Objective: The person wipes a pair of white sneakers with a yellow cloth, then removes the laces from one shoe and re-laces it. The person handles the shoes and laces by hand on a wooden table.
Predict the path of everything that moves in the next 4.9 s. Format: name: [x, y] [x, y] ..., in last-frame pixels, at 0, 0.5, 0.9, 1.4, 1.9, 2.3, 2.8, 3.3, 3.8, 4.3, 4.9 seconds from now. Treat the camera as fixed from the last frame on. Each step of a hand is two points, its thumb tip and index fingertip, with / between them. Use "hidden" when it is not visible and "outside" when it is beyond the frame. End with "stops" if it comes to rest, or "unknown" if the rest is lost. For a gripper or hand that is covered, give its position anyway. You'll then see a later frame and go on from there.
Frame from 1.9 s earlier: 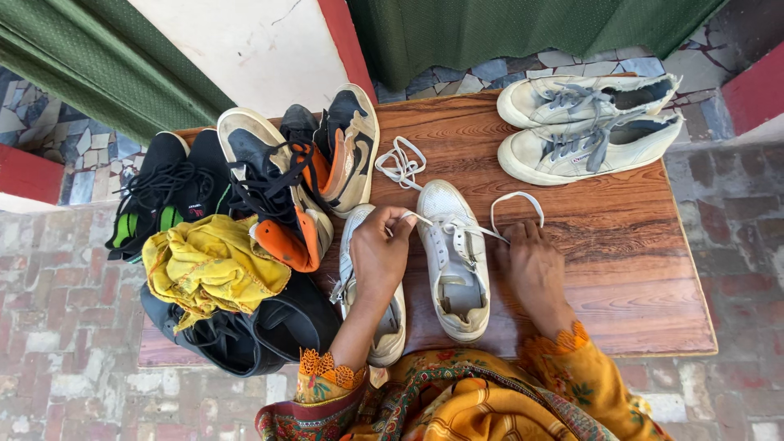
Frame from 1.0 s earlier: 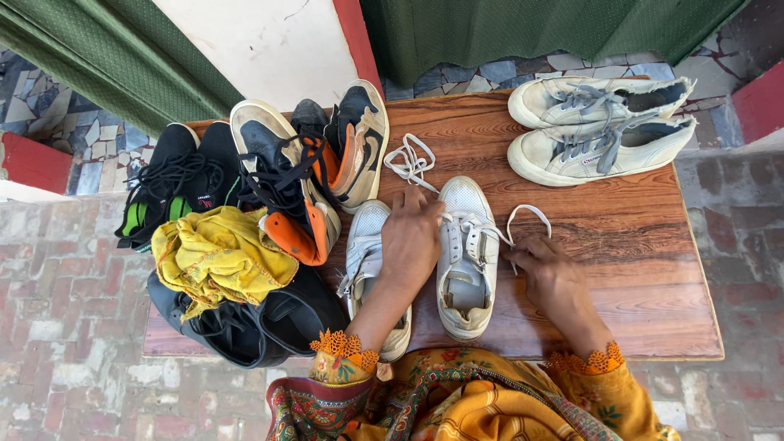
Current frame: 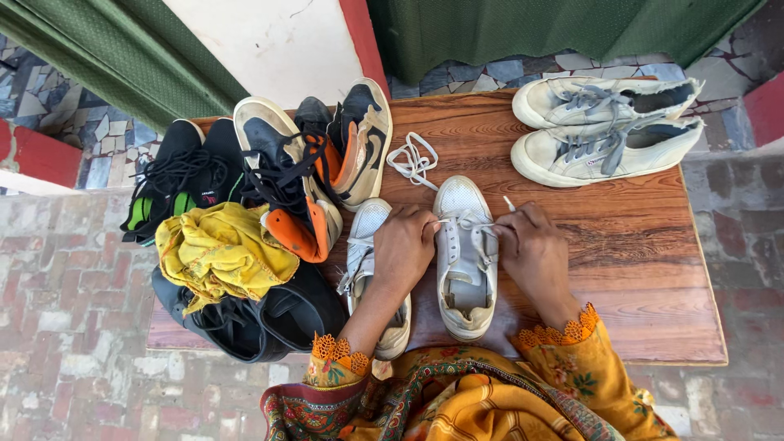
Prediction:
white perforated sneaker: [466, 256] [461, 260] [470, 267] [470, 267] [470, 267] [476, 272] [476, 283] [476, 283] [465, 264] [465, 259] [469, 257]
white shoelace: [473, 222] [479, 225] [493, 233] [480, 227] [499, 119] [515, 86] [495, 151] [463, 201] [459, 198] [457, 211] [459, 212]
left hand: [437, 224]/[432, 226] [414, 229]/[417, 229] [447, 208]/[450, 177] [468, 199]/[444, 159] [494, 122]/[514, 97] [490, 193]/[498, 194] [488, 102]/[482, 27] [436, 215]/[440, 201] [465, 265]/[444, 229] [446, 242]/[444, 226] [445, 235]/[447, 224]
right hand: [501, 228]/[502, 225] [541, 235]/[540, 228] [506, 213]/[521, 162] [479, 192]/[478, 165] [559, 4]/[544, 19] outside [504, 24]/[487, 9] [484, 211]/[476, 201] [467, 236]/[466, 225] [461, 238]/[460, 228] [460, 237]/[458, 226]

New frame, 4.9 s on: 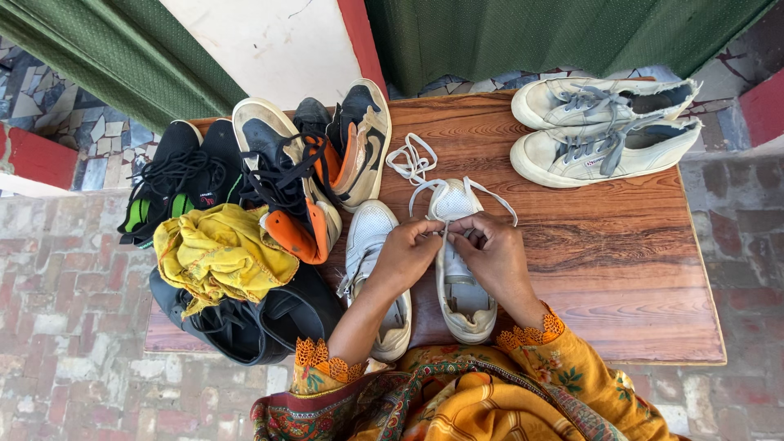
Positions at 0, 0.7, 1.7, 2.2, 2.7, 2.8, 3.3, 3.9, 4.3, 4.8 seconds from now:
white perforated sneaker: [463, 260] [460, 269] [469, 278] [471, 281] [463, 270] [464, 268] [466, 273] [461, 271] [460, 274] [467, 276]
white shoelace: [453, 214] [444, 217] [466, 253] [433, 205] [464, 232] [464, 232] [459, 235] [456, 231] [476, 236] [481, 242]
left hand: [439, 238]/[442, 227] [439, 233]/[436, 221] [455, 249]/[448, 232] [418, 223]/[419, 209] [470, 240]/[467, 214] [471, 242]/[466, 222] [472, 251]/[470, 246] [467, 248]/[466, 247] [458, 265]/[453, 237] [473, 270]/[417, 223]
right hand: [454, 239]/[452, 229] [445, 233]/[447, 228] [564, 210]/[542, 194] [433, 305]/[409, 257] [468, 283]/[475, 248] [481, 266]/[480, 241] [486, 251]/[482, 238] [482, 243]/[476, 237] [527, 216]/[521, 218] [542, 221]/[544, 211]

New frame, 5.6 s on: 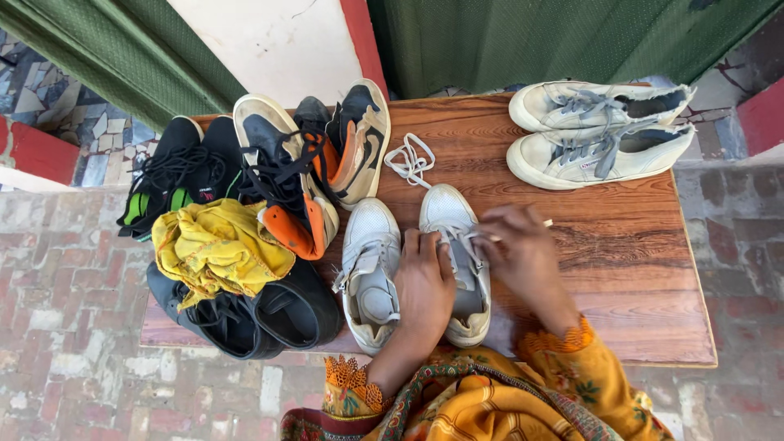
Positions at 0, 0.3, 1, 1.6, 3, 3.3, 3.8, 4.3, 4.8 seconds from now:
white shoelace: [463, 234] [464, 233] [462, 232] [449, 233] [442, 226] [446, 227] [437, 239] [456, 233] [460, 233]
left hand: [447, 251]/[439, 240] [433, 241]/[424, 242] [431, 238]/[426, 226] [421, 252]/[434, 239] [435, 225]/[432, 230] [436, 246]/[443, 231] [438, 229]/[436, 245] [434, 244]/[432, 231] [439, 224]/[445, 220]
right hand: [487, 243]/[485, 230] [488, 245]/[488, 243] [495, 245]/[497, 241] [455, 252]/[454, 235] [456, 237]/[452, 227] [457, 236]/[455, 230] [452, 238]/[451, 231] [498, 231]/[475, 189] [482, 240]/[480, 229]

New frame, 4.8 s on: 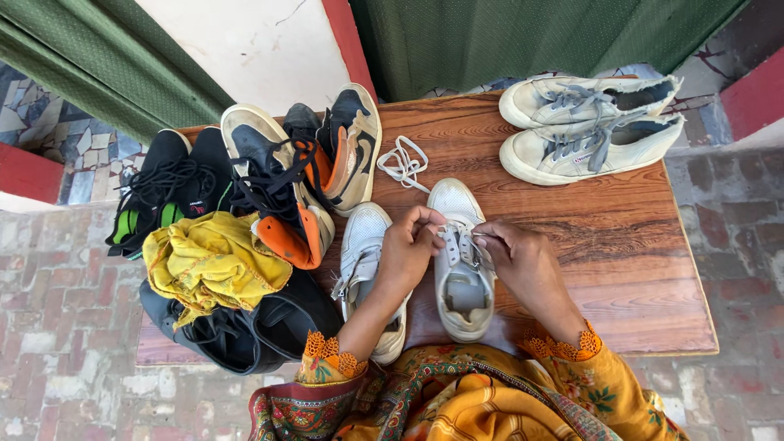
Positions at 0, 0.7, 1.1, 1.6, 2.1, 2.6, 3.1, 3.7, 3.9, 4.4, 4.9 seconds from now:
white shoelace: [458, 234] [453, 233] [460, 232] [464, 235] [469, 235] [473, 236] [454, 231] [450, 235] [451, 238] [451, 233] [448, 214]
left hand: [436, 226]/[442, 222] [455, 223]/[459, 218] [462, 233]/[455, 226] [467, 242]/[463, 235] [474, 236]/[457, 230] [449, 261]/[447, 238] [448, 251]/[442, 237] [443, 242]/[443, 240] [442, 243]/[438, 240] [451, 244]/[441, 230] [456, 238]/[450, 233]
right hand: [481, 240]/[478, 229] [485, 240]/[490, 237] [479, 240]/[479, 226] [481, 228]/[484, 237] [483, 238]/[492, 254] [488, 230]/[478, 216] [467, 241]/[467, 234] [458, 251]/[458, 241] [461, 248]/[460, 237] [451, 231]/[455, 224] [469, 163]/[464, 164]

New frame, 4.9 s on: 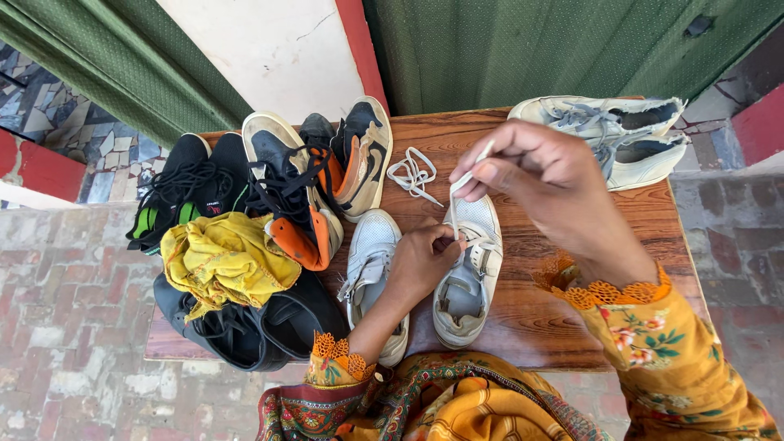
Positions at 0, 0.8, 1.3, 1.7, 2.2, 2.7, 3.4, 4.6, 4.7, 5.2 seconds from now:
white shoelace: [457, 218] [456, 244] [453, 242] [440, 244] [450, 242] [437, 250] [441, 243] [463, 219] [464, 220] [486, 238]
left hand: [464, 244]/[458, 238] [433, 231]/[446, 231] [429, 229]/[441, 230] [410, 222]/[421, 229] [435, 233]/[444, 240] [417, 322]/[419, 286] [433, 229]/[446, 232] [417, 203]/[420, 209] [417, 205]/[421, 210] [483, 233]/[492, 234]
right hand: [480, 167]/[475, 168] [488, 248]/[485, 244] [484, 247]/[484, 237] [475, 250]/[472, 238] [473, 255]/[471, 237] [469, 256]/[460, 237] [452, 246]/[448, 227] [559, 201]/[564, 192] [562, 203]/[565, 191] [501, 236]/[501, 219]

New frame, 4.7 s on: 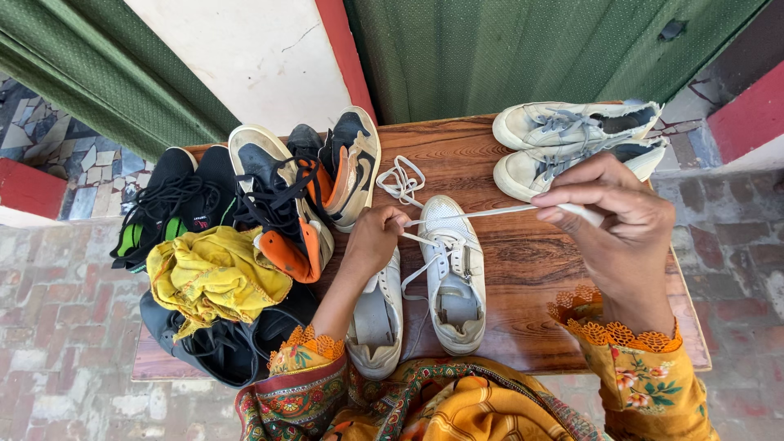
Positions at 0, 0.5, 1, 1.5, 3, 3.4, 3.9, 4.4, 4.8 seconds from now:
white shoelace: [447, 227] [469, 244] [446, 248] [451, 252] [453, 244] [471, 243] [497, 252] [466, 250] [469, 247]
left hand: [402, 213]/[406, 218] [465, 239]/[475, 239] [439, 257]/[437, 259] [451, 259]/[448, 257] [458, 256]/[453, 252] [449, 266]/[434, 222] [452, 264]/[423, 220] [451, 276]/[417, 234] [440, 271]/[420, 244]
right hand: [539, 208]/[541, 196] [483, 241]/[482, 225] [458, 271]/[460, 250] [472, 262]/[463, 251] [473, 253]/[464, 247] [506, 235]/[505, 235] [671, 225]/[676, 231] [480, 261]/[476, 250] [542, 245]/[532, 237]

